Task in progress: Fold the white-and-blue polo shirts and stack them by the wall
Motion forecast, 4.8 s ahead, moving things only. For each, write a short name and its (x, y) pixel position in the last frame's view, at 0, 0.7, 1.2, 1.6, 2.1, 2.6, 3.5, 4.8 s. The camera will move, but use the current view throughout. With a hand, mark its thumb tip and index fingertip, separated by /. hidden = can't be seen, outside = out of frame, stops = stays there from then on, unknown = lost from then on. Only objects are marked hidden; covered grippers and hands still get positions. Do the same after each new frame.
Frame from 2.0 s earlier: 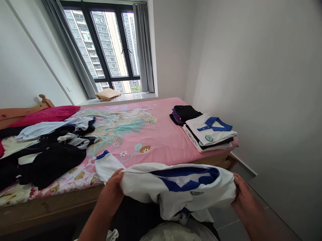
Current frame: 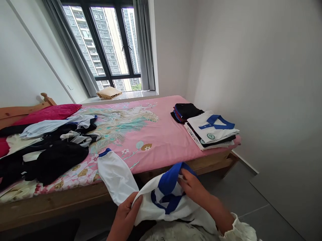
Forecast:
white long-sleeved polo shirt with blue collar: (164, 209) (162, 216) (161, 203) (164, 161) (150, 156) (145, 161) (148, 155) (147, 160)
left hand: (142, 198)/(146, 200) (141, 192)/(143, 198) (132, 193)/(134, 193) unknown
right hand: (179, 178)/(175, 171) (174, 169)/(173, 171) (183, 166)/(182, 169) (197, 119)/(195, 121) (162, 136)/(162, 132) (170, 149)/(167, 147) (170, 149)/(167, 146) (168, 148)/(166, 147)

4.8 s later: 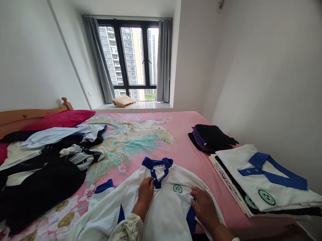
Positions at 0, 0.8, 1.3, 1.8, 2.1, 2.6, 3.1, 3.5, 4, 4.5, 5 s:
white long-sleeved polo shirt with blue collar: (161, 214) (157, 210) (157, 207) (157, 210) (158, 210) (157, 211) (156, 212) (158, 213) (158, 214) (159, 214) (161, 214)
right hand: (193, 200)/(189, 195) (159, 180)/(161, 183) (160, 180)/(159, 181) (161, 180)/(158, 180) (161, 179)/(159, 179) (159, 181)/(159, 182) (159, 181)/(158, 182) (160, 182)/(158, 183) (160, 181)/(158, 183) (159, 181)/(159, 182) (162, 177)/(160, 179)

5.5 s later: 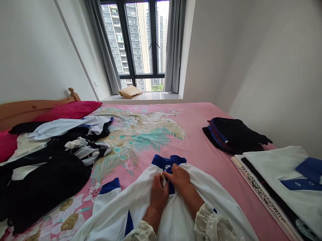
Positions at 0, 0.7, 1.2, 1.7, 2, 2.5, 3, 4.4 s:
white long-sleeved polo shirt with blue collar: (172, 218) (175, 199) (175, 194) (172, 190) (172, 189) (173, 193) (173, 192) (173, 198)
left hand: (166, 182)/(164, 177) (167, 169)/(166, 162) (170, 167)/(171, 165) (170, 164)/(168, 167) (170, 163)/(168, 167) (166, 169)/(167, 167) (167, 168)/(167, 168) (165, 173)/(167, 170)
right hand: (165, 172)/(172, 172) (175, 169)/(173, 169) (175, 169)/(174, 169) (174, 171)/(173, 171) (174, 170)/(173, 170) (174, 170)/(173, 170) (173, 170)/(170, 171) (173, 174)/(171, 175)

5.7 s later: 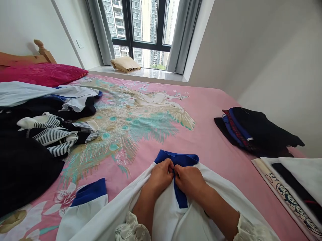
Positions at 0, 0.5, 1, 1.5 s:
white long-sleeved polo shirt with blue collar: (176, 221) (177, 218) (184, 215) (186, 215)
left hand: (170, 172)/(173, 171) (171, 175)/(174, 172) (179, 173)/(177, 171) (177, 173)/(179, 170)
right hand: (179, 175)/(177, 175) (180, 174)/(179, 177) (183, 170)/(183, 172) (181, 170)/(182, 173)

